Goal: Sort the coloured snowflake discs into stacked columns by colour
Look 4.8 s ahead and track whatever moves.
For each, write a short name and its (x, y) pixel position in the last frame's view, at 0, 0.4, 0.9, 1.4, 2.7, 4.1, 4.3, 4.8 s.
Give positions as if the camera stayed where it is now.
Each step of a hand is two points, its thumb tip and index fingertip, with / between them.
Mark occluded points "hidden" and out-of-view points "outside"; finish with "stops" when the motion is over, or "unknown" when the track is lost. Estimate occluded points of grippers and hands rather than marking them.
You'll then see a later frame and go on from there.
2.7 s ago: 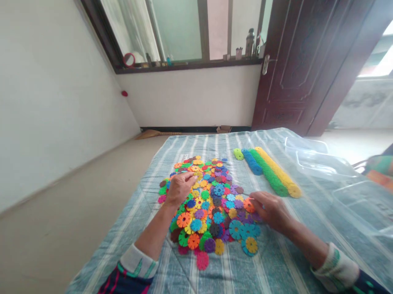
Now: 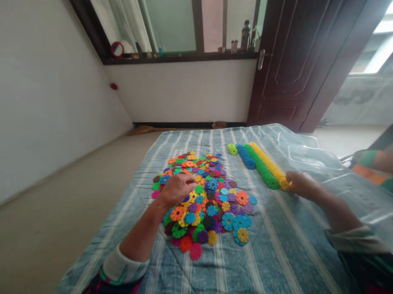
yellow snowflake disc: hidden hidden (194, 195) (221, 197) (285, 179) (283, 177) (284, 178) (285, 181)
left hand: (195, 184)/(196, 187) (192, 197)/(192, 196) (190, 200)/(193, 197) (217, 194)/(215, 200) (230, 200)/(230, 205) (230, 202)/(229, 206) (231, 202)/(230, 207) (214, 188)/(213, 190)
right hand: (287, 187)/(288, 185) (278, 192)/(279, 190) (270, 197)/(268, 194) (239, 200)/(238, 197) (292, 182)/(288, 177) (284, 185)/(283, 176) (284, 184)/(283, 176) (287, 187)/(285, 180)

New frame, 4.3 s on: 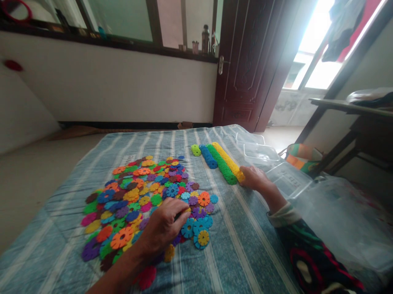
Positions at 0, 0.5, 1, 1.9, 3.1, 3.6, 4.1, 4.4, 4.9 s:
yellow snowflake disc: (241, 176) (242, 179) (242, 180) hidden (244, 186) stops
left hand: (190, 213)/(190, 217) (170, 200)/(171, 203) (160, 200)/(162, 202) (150, 208)/(155, 204) (138, 233)/(139, 229) (153, 212)/(157, 212) unknown
right hand: (241, 182)/(241, 175) (244, 185)/(243, 178) (243, 185)/(241, 176) (229, 189)/(226, 181) (216, 200)/(216, 200) stops

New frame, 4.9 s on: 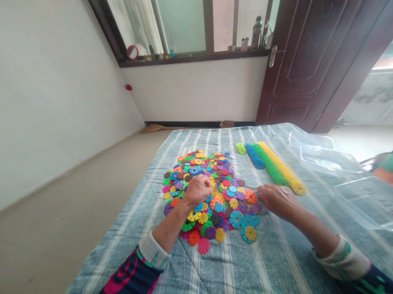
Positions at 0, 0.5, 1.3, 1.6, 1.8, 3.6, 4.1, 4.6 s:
yellow snowflake disc: (211, 184) (234, 194) (299, 185) (296, 184) (297, 184) hidden hidden hidden
left hand: (209, 189)/(210, 189) (231, 192)/(230, 197) (237, 196)/(237, 203) (237, 197)/(236, 204) (238, 198)/(236, 205) (188, 219)/(189, 219) (188, 217)/(186, 221) (196, 196)/(195, 204)
right hand: (261, 194)/(263, 198) (244, 198)/(242, 196) (311, 184)/(306, 187) (304, 185)/(301, 184) (301, 188)/(300, 182) (274, 200)/(270, 195) (271, 202)/(266, 194) (267, 203)/(262, 198)

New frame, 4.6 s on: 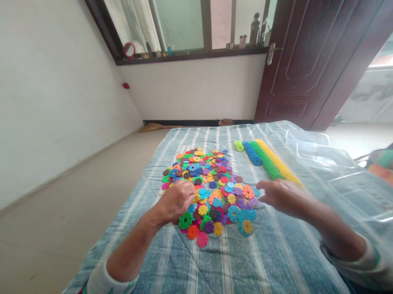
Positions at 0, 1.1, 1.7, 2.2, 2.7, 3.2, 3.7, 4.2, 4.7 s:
yellow snowflake disc: (196, 197) hidden (295, 181) (295, 180) (296, 182) (296, 186) (296, 191) stops
left hand: (194, 193)/(193, 200) (231, 214)/(233, 215) (231, 216)/(233, 220) (230, 217)/(232, 220) (226, 211)/(228, 215) (208, 219)/(212, 210) unknown

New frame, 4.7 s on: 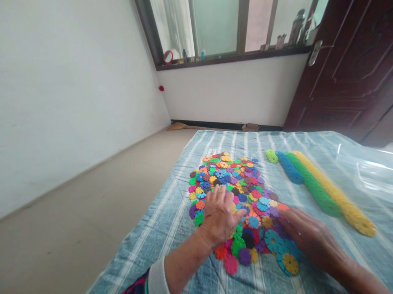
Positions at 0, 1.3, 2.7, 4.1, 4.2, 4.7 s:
green snowflake disc: hidden hidden hidden (221, 179) (221, 179) (259, 186)
left hand: (245, 213)/(233, 197) (226, 194)/(220, 187) (227, 181)/(219, 175) (219, 181)/(223, 180) (220, 180)/(223, 182) (260, 192)/(259, 198)
right hand: (283, 224)/(277, 218) (284, 224)/(277, 219) (285, 224)/(277, 217) (283, 219)/(276, 217) (282, 218)/(277, 219) (282, 210)/(276, 209)

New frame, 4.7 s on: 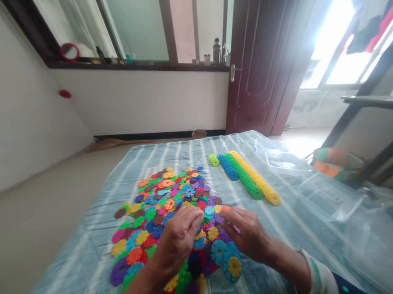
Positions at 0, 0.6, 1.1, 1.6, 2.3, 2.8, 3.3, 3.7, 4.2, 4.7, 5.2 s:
green snowflake disc: (206, 201) (257, 192) stops
left hand: (199, 215)/(202, 220) (213, 227)/(216, 224) (214, 229)/(217, 230) (214, 230)/(216, 227) (246, 182)/(238, 172) (245, 172)/(245, 171) (244, 168)/(244, 167) (243, 167)/(240, 168) (247, 172)/(246, 173) (248, 173)/(249, 174) (260, 198)/(255, 185)
right hand: (223, 225)/(219, 224) (258, 191)/(259, 199) (262, 191)/(258, 190) (258, 186)/(251, 181) (264, 168)/(263, 177) (262, 168)/(259, 174) (261, 168)/(257, 172) (261, 168)/(257, 173) (261, 170)/(257, 174) stops

